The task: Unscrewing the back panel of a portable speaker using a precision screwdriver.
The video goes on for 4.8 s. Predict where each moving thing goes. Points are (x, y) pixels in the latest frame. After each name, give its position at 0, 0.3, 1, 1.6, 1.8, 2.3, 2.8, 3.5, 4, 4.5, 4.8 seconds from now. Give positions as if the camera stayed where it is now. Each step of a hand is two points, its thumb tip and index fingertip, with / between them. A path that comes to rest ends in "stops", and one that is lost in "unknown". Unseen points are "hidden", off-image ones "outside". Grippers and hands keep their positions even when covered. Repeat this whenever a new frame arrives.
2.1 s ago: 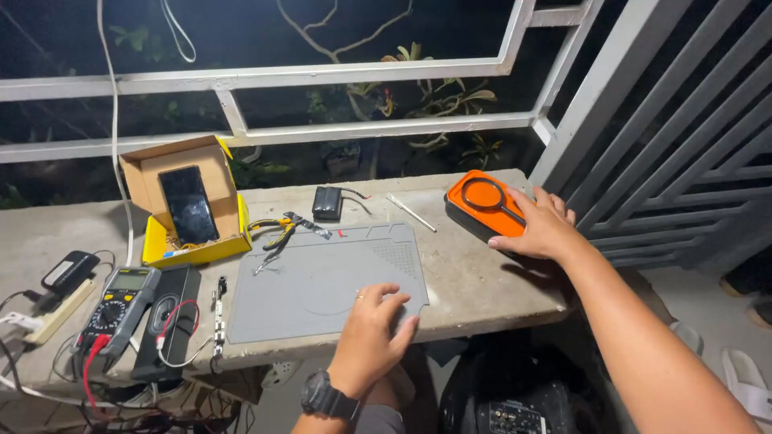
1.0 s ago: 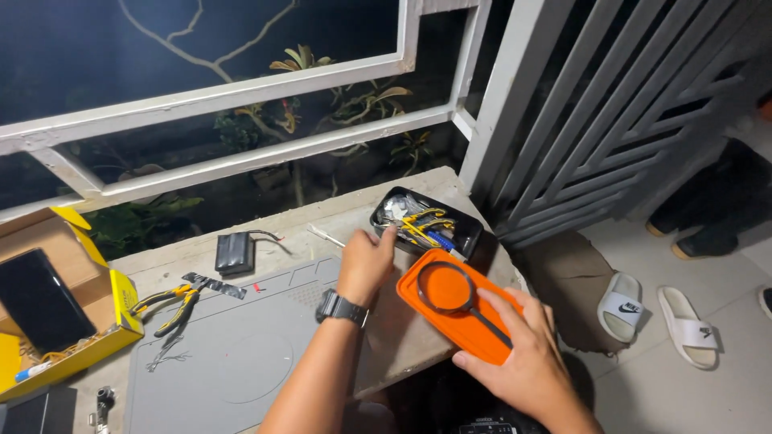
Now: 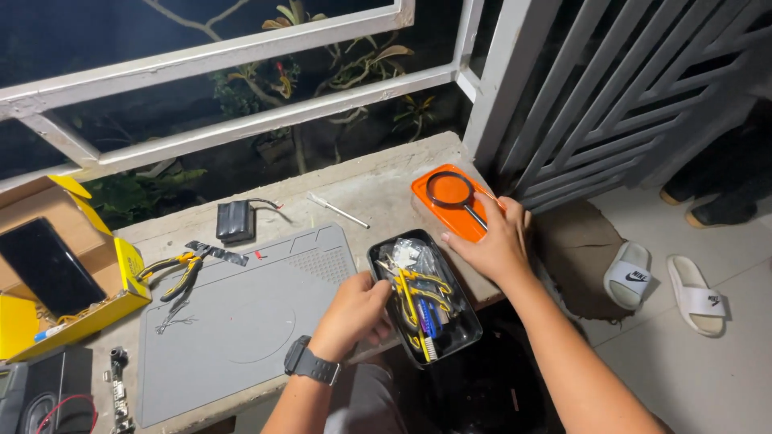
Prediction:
black plastic tool container: (423, 297) (424, 292) (413, 273) stops
small screwdriver with gray handle: hidden hidden hidden hidden hidden hidden hidden (374, 239) (334, 260) (354, 275) (354, 279)
yellow and black long-nose pliers: (419, 282) (419, 282) (419, 282) (408, 278) (409, 272) (411, 265) (421, 256) (426, 256) (422, 259) (418, 259) (419, 254)
left hand: (388, 286)/(391, 301) (377, 284)/(378, 311) (375, 304)/(382, 290) (378, 306)/(385, 290) (378, 309)/(385, 292) (380, 289)/(385, 281) (389, 268)/(373, 283) (377, 235)/(364, 244) (310, 250)/(319, 253) (326, 268)/(338, 272) (327, 271)/(340, 276)
right hand: (444, 241)/(475, 196) (443, 242)/(467, 205) (448, 311)/(445, 303) (421, 320)/(415, 272) (424, 315)/(406, 291) (434, 305)/(413, 294) (454, 280)/(433, 273) (458, 280)/(443, 274) (434, 319)/(409, 305) (419, 342)/(402, 300) (437, 332)/(399, 288)

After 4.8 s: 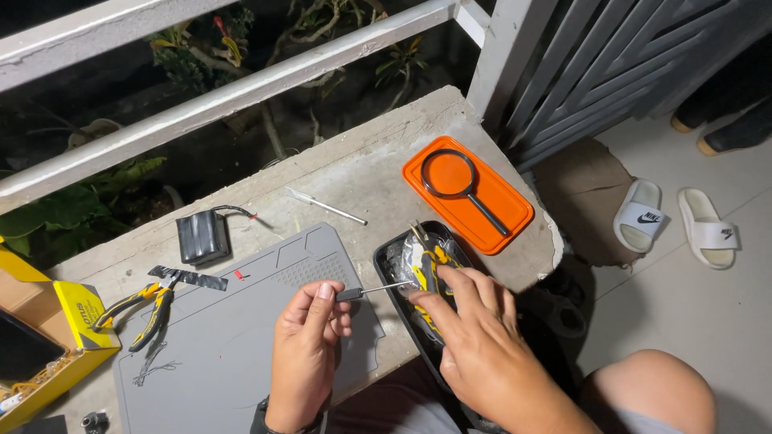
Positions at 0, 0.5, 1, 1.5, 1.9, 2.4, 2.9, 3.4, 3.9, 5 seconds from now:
yellow and black long-nose pliers: (434, 256) (437, 254) (467, 220) (365, 167) (356, 176) stops
yellow and black cutting pliers: (423, 316) (423, 316) (423, 316) (423, 316) (423, 316) (430, 293) (456, 234) (406, 148) (371, 165) (373, 164)
right hand: (465, 347)/(415, 302) (431, 332)/(430, 288) (515, 255)/(503, 226) (377, 183)/(360, 160) (420, 215)/(412, 212) (466, 301)/(465, 284) (499, 266)/(506, 251) (454, 162)/(453, 155) (401, 168)/(413, 176) (456, 316)/(459, 307)

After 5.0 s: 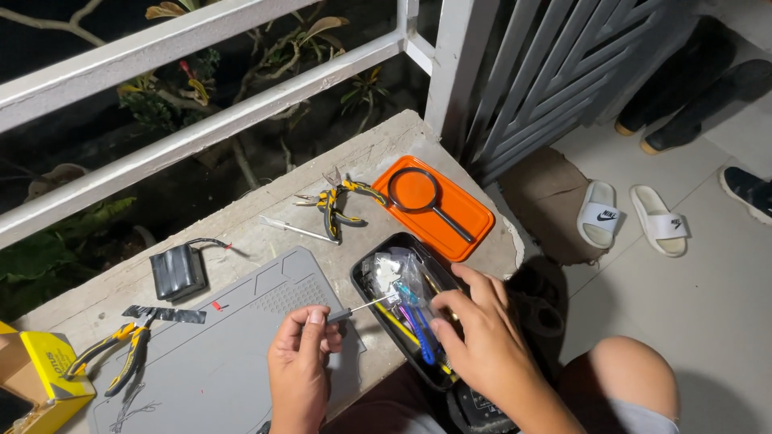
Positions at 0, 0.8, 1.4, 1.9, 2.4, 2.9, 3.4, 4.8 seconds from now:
right hand: (433, 325)/(435, 316) (454, 324)/(450, 315) (424, 330)/(433, 296) (440, 307)/(438, 280) (455, 316)/(439, 311) (405, 300)/(400, 259) (427, 274)/(401, 257) (381, 277)/(395, 270)

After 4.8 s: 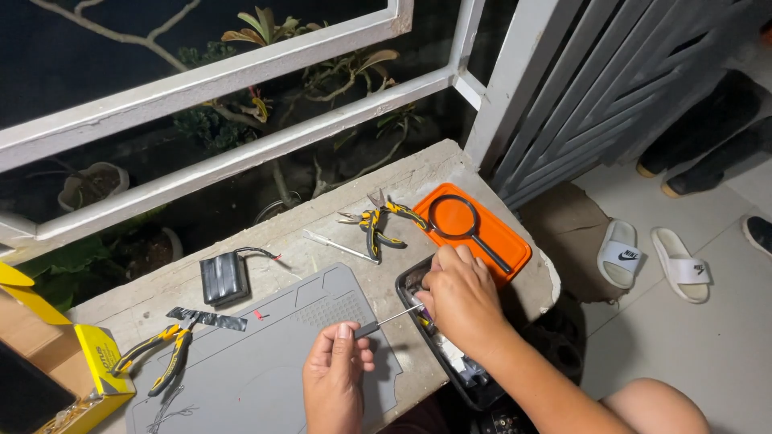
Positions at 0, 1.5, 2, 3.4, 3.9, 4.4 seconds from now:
black plastic tool container: (452, 338) (452, 338) (452, 338) (430, 289) (426, 284) (426, 284)
small screwdriver with gray handle: (375, 325) (407, 321) hidden (410, 300) stops
dark precision screwdriver: hidden (476, 278) (487, 287) (575, 369) (572, 421) (580, 413)
black portable speaker: (513, 416) (513, 416) (513, 416) (513, 416) (513, 416) (528, 433)
left hand: (344, 328)/(358, 328) (426, 312)/(418, 322) (447, 305)/(453, 292) (448, 368)/(437, 345) outside outside
right hand: (416, 299)/(430, 294) (502, 253)/(493, 252) (497, 259)/(481, 245) (566, 348)/(547, 328) (564, 428)/(560, 415) (573, 416)/(573, 401)

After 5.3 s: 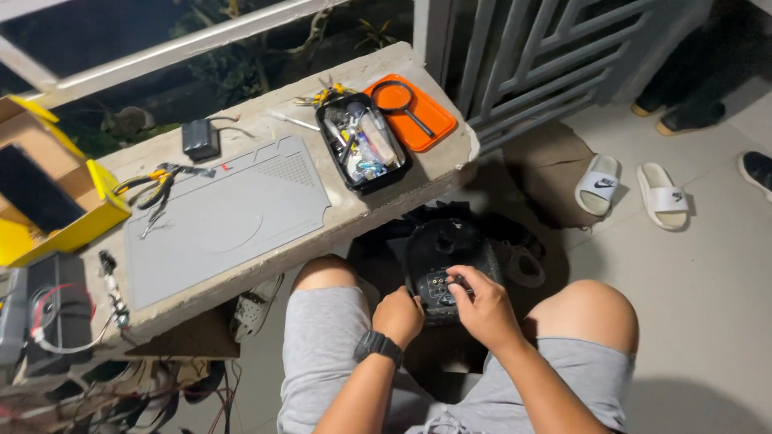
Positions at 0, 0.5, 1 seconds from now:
dark precision screwdriver: (456, 281) (471, 270) (436, 294)
black portable speaker: (446, 275) (443, 276) (432, 264)
left hand: (416, 298)/(403, 295) (412, 299)/(396, 286) (303, 431)/outside
right hand: (453, 285)/(448, 272) (465, 276)/(464, 259) (438, 302)/(423, 295)

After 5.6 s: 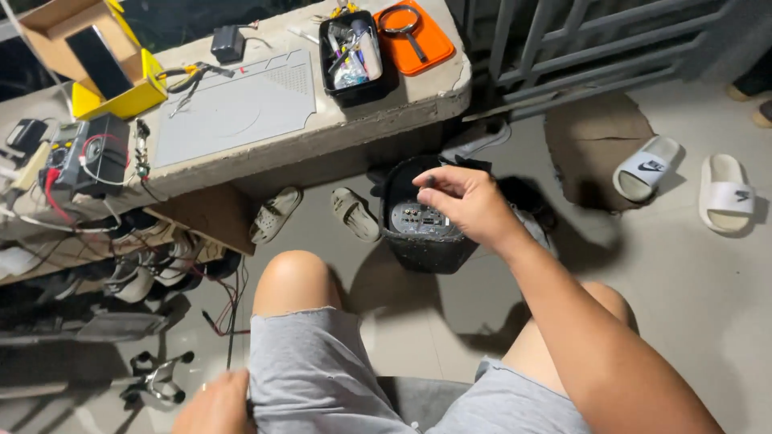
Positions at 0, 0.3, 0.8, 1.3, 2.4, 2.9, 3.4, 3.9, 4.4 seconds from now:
dark precision screwdriver: (428, 183) (429, 185) (410, 177) (357, 183) (332, 219) (330, 225) (329, 235) (336, 238) (334, 241)
black portable speaker: (426, 217) (426, 217) (423, 212) (376, 245) (365, 249) stops
left hand: (235, 395)/(243, 383) (342, 270)/(341, 256) (393, 220)/(389, 229) (335, 265)/(336, 271) (329, 240)/(332, 239) (332, 243)/(336, 243) (343, 245)/(346, 248) (351, 245)/(354, 246) (345, 243)/(341, 252)
right hand: (420, 196)/(414, 185) (422, 193)/(421, 182) (408, 184)/(402, 173) (358, 187)/(351, 176) (334, 224)/(329, 217) (332, 228)/(328, 223) (321, 229)/(312, 224) (326, 232)/(333, 230) (327, 238)/(344, 239)

